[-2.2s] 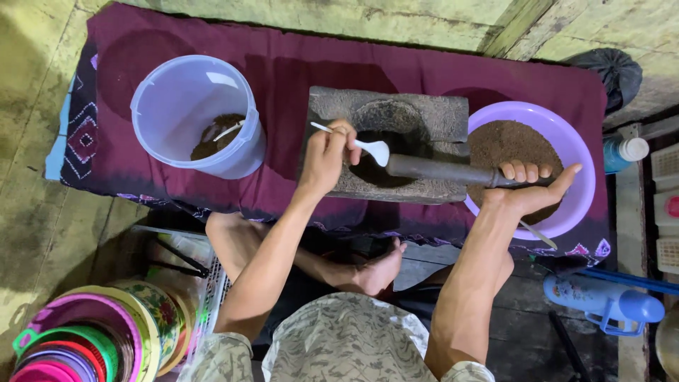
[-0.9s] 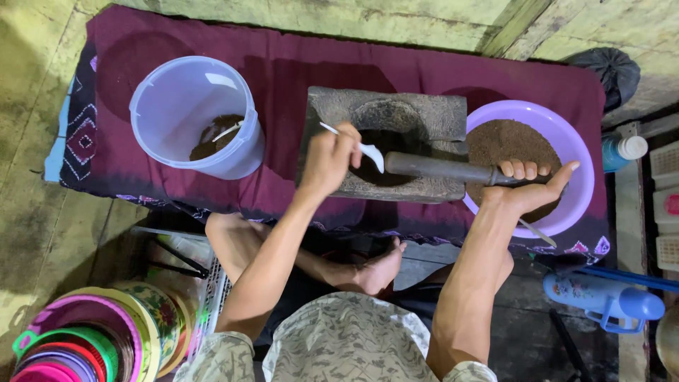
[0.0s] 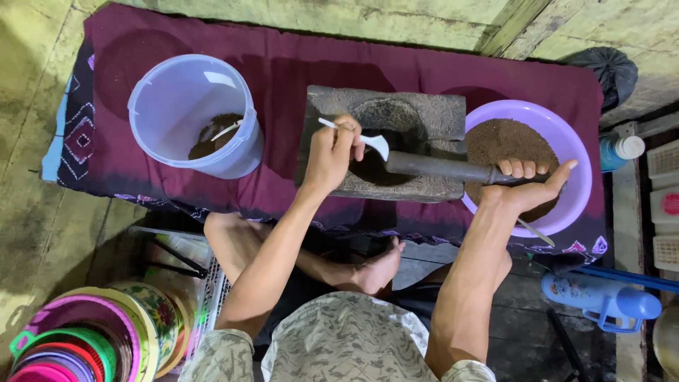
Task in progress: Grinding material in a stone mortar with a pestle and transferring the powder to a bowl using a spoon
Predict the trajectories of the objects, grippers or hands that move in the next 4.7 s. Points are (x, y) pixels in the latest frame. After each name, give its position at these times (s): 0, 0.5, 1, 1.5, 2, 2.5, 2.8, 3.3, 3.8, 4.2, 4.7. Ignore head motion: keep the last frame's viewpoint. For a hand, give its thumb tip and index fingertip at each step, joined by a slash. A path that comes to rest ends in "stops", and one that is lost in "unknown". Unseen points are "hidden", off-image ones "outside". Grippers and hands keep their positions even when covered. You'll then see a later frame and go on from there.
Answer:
white plastic spoon: (362, 138) (347, 128) (358, 140) (359, 141) (349, 135) (358, 141) (352, 136) (359, 140) (354, 138) (363, 148) (356, 140)
left hand: (343, 124)/(353, 143) (330, 116)/(340, 137) (345, 132)/(354, 150) (346, 132)/(357, 148) (334, 128)/(343, 144) (344, 130)/(354, 149) (340, 129)/(348, 144) (349, 134)/(351, 153) (342, 134)/(350, 157) (352, 138)/(357, 161) (343, 131)/(356, 150)

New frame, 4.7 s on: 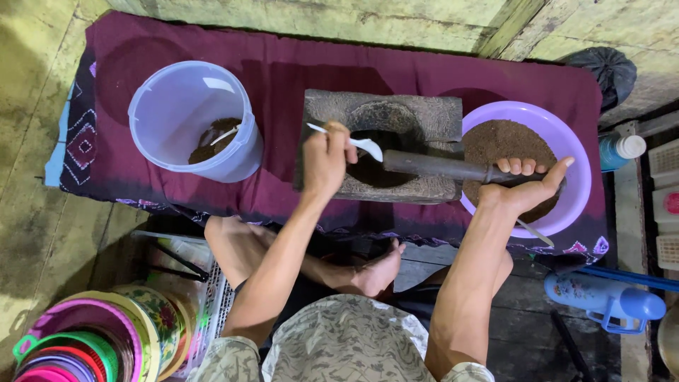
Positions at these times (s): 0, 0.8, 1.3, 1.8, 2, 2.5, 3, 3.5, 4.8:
white plastic spoon: (352, 142) (350, 135) (357, 143) (363, 146) (358, 146) (363, 152) (365, 153) (354, 141) (352, 149)
left hand: (339, 133)/(352, 152) (333, 127)/(348, 155) (340, 133)/(352, 163) (349, 142)/(360, 160) (342, 144)/(355, 162) (349, 151)/(358, 172) (354, 149)/(361, 160) (336, 135)/(347, 152) (339, 142)/(347, 156)

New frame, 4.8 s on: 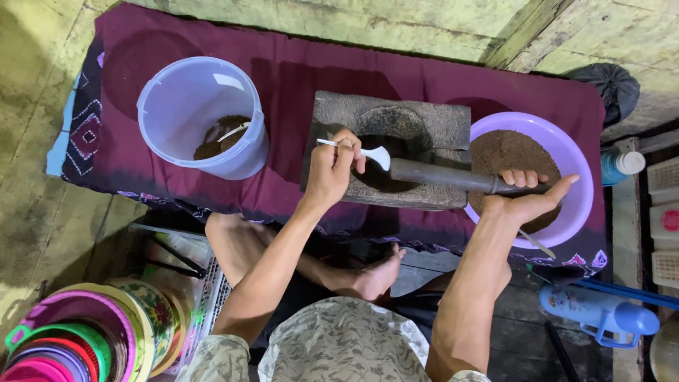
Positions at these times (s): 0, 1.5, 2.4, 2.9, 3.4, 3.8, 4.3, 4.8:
white plastic spoon: (362, 152) (354, 138) (364, 150) (363, 143) (358, 138) (364, 140) (353, 134) (362, 141)
left hand: (349, 145)/(357, 158) (340, 126)/(348, 144) (354, 137)/(358, 159) (353, 133)/(363, 150) (347, 125)/(354, 145) (353, 136)/(359, 150) (341, 125)/(346, 140) (354, 129)/(356, 146)
right hand: (576, 177)/(544, 185) (556, 178)/(540, 188) (557, 177)/(542, 187) (557, 178)/(541, 188) (556, 182)/(540, 191) stops

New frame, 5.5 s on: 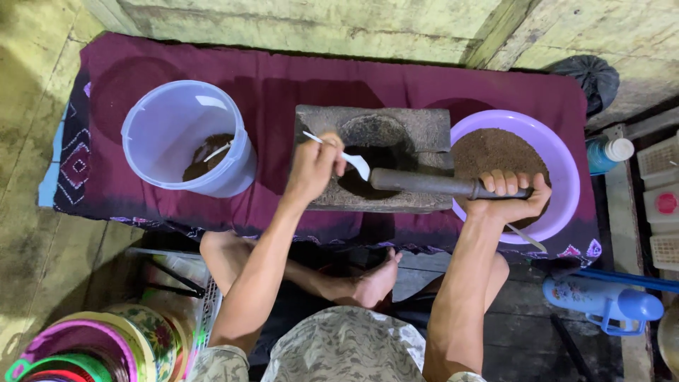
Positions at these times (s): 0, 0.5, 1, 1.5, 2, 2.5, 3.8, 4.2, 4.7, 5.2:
white plastic spoon: (343, 156) (341, 148) (331, 149) (343, 162) (334, 156) (349, 165) (373, 129) (368, 145) (363, 149) (353, 154)
left hand: (338, 147)/(342, 167) (330, 139)/(342, 151) (319, 137)/(328, 153) (334, 155)/(339, 175) (322, 144)/(330, 162) (343, 148)/(344, 179) (377, 125)/(373, 129) (366, 143)/(370, 147) (354, 142)/(365, 148) (350, 146)/(357, 124)
right hand: (541, 181)/(525, 189) (543, 184)/(522, 194) (560, 188)/(521, 194) (553, 193)/(527, 204) stops

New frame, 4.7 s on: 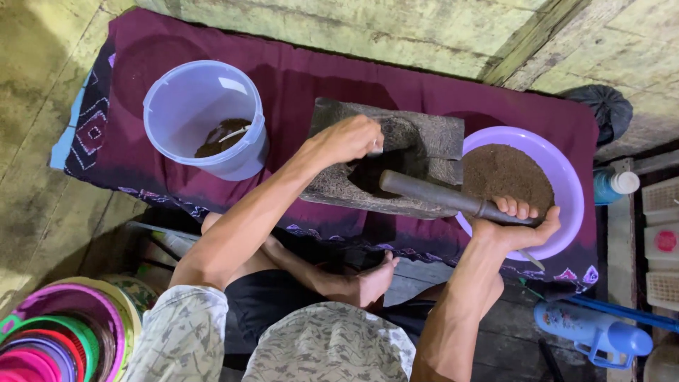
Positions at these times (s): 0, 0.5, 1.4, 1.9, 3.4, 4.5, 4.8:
white plastic spoon: (375, 149) (365, 151) (358, 147) (374, 144) (355, 162) stops
long dark pestle: (459, 202) (459, 203) (458, 201) (459, 202) (413, 119) (408, 123) (391, 121)
left hand: (367, 141)/(377, 147) (363, 142)/(372, 122) (366, 141)/(364, 133) (388, 130)/(389, 138) (327, 141)/(334, 133) (377, 108)/(417, 90) (396, 120)/(399, 92)
right hand: (554, 210)/(532, 219) (553, 210)/(531, 220) (551, 211)/(529, 221) (556, 214)/(532, 222) (433, 80)/(428, 104) (431, 88)/(426, 74) (415, 88)/(411, 72)

